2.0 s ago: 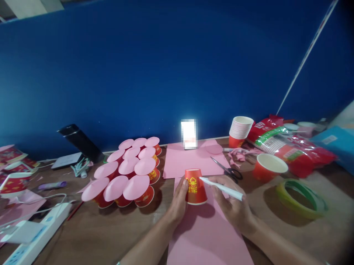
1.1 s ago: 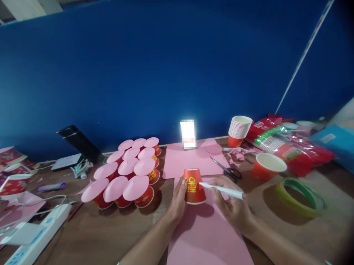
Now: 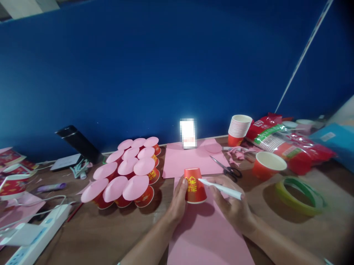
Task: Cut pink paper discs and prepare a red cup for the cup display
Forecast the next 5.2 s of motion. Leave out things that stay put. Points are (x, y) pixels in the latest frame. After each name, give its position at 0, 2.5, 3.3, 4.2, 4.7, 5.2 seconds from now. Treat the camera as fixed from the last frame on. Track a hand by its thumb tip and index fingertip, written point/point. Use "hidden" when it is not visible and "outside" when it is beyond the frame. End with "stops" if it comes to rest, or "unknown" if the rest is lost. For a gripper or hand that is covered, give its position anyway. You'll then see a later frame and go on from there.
red paper cup with gold print: (194, 185) (194, 185) (189, 180) (190, 176) (191, 176) (194, 177)
white marker pen: (220, 188) (220, 190) (216, 196) (216, 188) (218, 188) (221, 187)
left hand: (187, 176)/(195, 174) (189, 177)/(195, 174) (179, 177)/(183, 174) (184, 179)/(185, 171) (185, 178)/(186, 170) (189, 180)/(190, 171)
right hand: (214, 186)/(208, 184) (212, 188)/(208, 188) (206, 195)/(202, 190) (210, 185)/(204, 180) unknown

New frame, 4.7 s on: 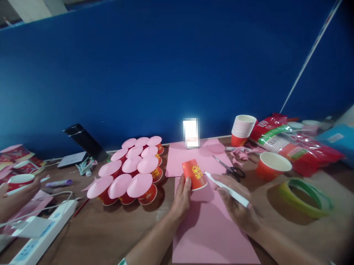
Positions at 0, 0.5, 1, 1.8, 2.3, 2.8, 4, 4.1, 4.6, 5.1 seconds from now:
left hand: (188, 176)/(188, 169) (192, 178)/(193, 170) stops

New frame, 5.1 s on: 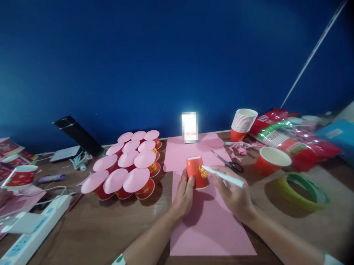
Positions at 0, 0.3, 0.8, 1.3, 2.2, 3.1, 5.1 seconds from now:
white marker pen: (223, 176) (223, 177) (225, 179) (221, 179) (224, 177) (222, 178) (233, 175)
right hand: (214, 175)/(210, 170) (214, 175)/(210, 173) (214, 177)/(210, 174) (212, 177)/(207, 174) (214, 175)/(211, 172) (214, 176)/(210, 174) (222, 172)/(218, 167)

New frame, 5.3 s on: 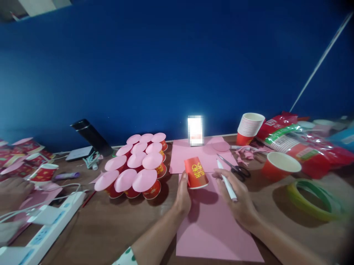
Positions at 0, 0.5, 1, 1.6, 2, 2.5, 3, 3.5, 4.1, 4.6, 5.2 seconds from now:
white marker pen: (227, 181) (222, 183) (220, 186) (221, 188) (220, 189) (221, 187) (220, 188) (233, 194) (228, 197) (228, 196) (226, 194)
right hand: (219, 179)/(215, 174) (214, 184)/(209, 176) (213, 187)/(207, 178) (217, 187)/(208, 179) (216, 190)/(208, 180) (215, 189)/(210, 178) (214, 190)/(209, 179) (223, 192)/(216, 185) (221, 195)/(213, 191) (219, 194)/(213, 193) (218, 193)/(213, 192)

